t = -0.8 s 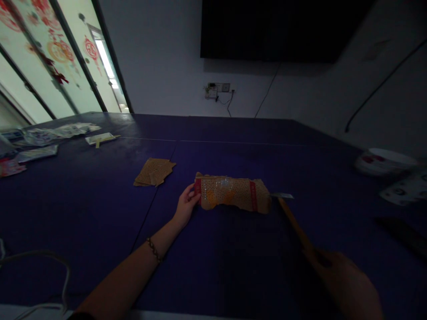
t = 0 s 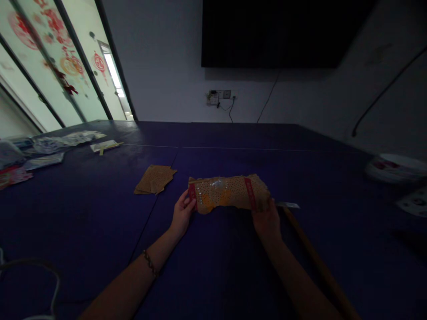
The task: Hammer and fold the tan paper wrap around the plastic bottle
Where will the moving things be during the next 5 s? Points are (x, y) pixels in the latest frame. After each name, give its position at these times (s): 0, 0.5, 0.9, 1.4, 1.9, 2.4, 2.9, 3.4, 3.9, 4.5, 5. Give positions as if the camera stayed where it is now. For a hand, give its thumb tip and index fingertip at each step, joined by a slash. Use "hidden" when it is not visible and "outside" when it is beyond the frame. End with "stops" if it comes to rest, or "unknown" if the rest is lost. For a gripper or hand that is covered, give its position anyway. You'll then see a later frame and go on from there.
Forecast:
left hand: (197, 200)/(192, 189) (203, 204)/(201, 194) (203, 205)/(199, 193) (202, 205)/(197, 191) (202, 205)/(196, 191) (202, 205)/(196, 190) (202, 205)/(197, 191) stops
right hand: (269, 199)/(266, 196) (249, 205)/(252, 200) (247, 206)/(251, 200) (243, 208)/(248, 203) stops

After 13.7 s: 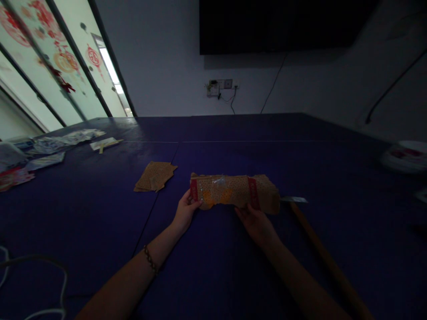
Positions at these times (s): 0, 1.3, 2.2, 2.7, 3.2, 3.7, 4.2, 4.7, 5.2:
rectangular perforated tan paper: (155, 177) (155, 177) (155, 177) (155, 177) (155, 177) (158, 175) (162, 171) (155, 166) (173, 193)
left hand: (203, 202)/(198, 187) (201, 200)/(197, 188) (198, 198)/(198, 191) (198, 199)/(198, 195) (180, 190)/(178, 190) (157, 184)/(137, 180) (158, 186)/(147, 173) (147, 184)/(144, 179) (167, 227)/(163, 217)
right hand: (246, 205)/(250, 201) (245, 205)/(246, 200) (240, 209)/(238, 207) (236, 211)/(229, 210) (229, 217)/(225, 229) (229, 218)/(225, 227) (229, 219)/(224, 223) (228, 219)/(222, 221) (265, 224)/(245, 224)

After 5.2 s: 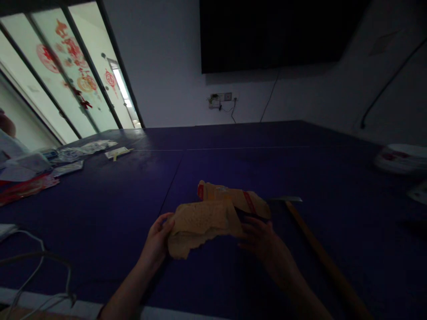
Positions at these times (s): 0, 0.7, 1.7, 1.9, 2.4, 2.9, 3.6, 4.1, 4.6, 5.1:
rectangular perforated tan paper: (181, 193) (231, 259) hidden hidden hidden hidden (300, 253) (239, 254) (254, 251) (231, 257)
large torn perforated tan paper: (204, 224) (216, 289) (229, 264) (232, 264) (235, 254) (235, 255) (182, 238) (206, 226) (214, 262) (220, 262)
small torn tan paper with orange patches: hidden hidden hidden hidden hidden hidden hidden hidden (196, 233) (200, 225)
left hand: (176, 221)/(172, 214) (203, 266)/(204, 243) (207, 289)/(201, 271) (208, 285)/(205, 264) (200, 271)/(192, 243) (203, 263)/(196, 239) (160, 245)/(157, 236) (201, 247)/(202, 239) (202, 247)/(200, 238) (191, 242)/(188, 236)
right hand: (261, 218)/(245, 220) (257, 261)/(262, 242) (277, 261)/(272, 242) (271, 261)/(270, 249) (268, 258)/(273, 249) (265, 258)/(266, 243) (316, 273)/(322, 258) (278, 256)/(273, 256) (280, 267)/(277, 255) (262, 263)/(261, 259)

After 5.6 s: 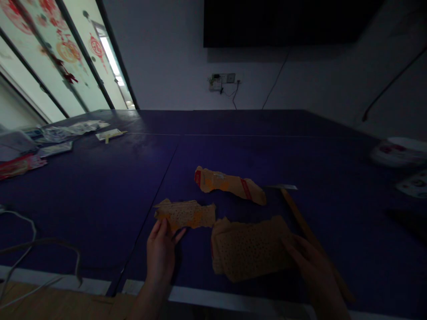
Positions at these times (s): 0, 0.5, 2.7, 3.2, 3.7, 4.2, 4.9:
rectangular perforated tan paper: (256, 250) (284, 243) hidden hidden hidden hidden hidden
large torn perforated tan paper: (218, 242) (243, 228) (192, 242) (195, 239) (196, 242) (200, 254) (197, 258)
small torn tan paper with orange patches: (185, 214) (186, 217) (216, 214) stops
left hand: (167, 221)/(167, 216) (171, 224)/(165, 215) (214, 293)/(208, 271) (214, 289)/(210, 271) (209, 268)/(220, 285) unknown
right hand: (283, 241)/(284, 237) (314, 252)/(316, 247) (219, 266)/(207, 276) (215, 258)/(210, 264) (216, 258)/(207, 263) (221, 257)/(218, 269) (215, 256)/(221, 270)

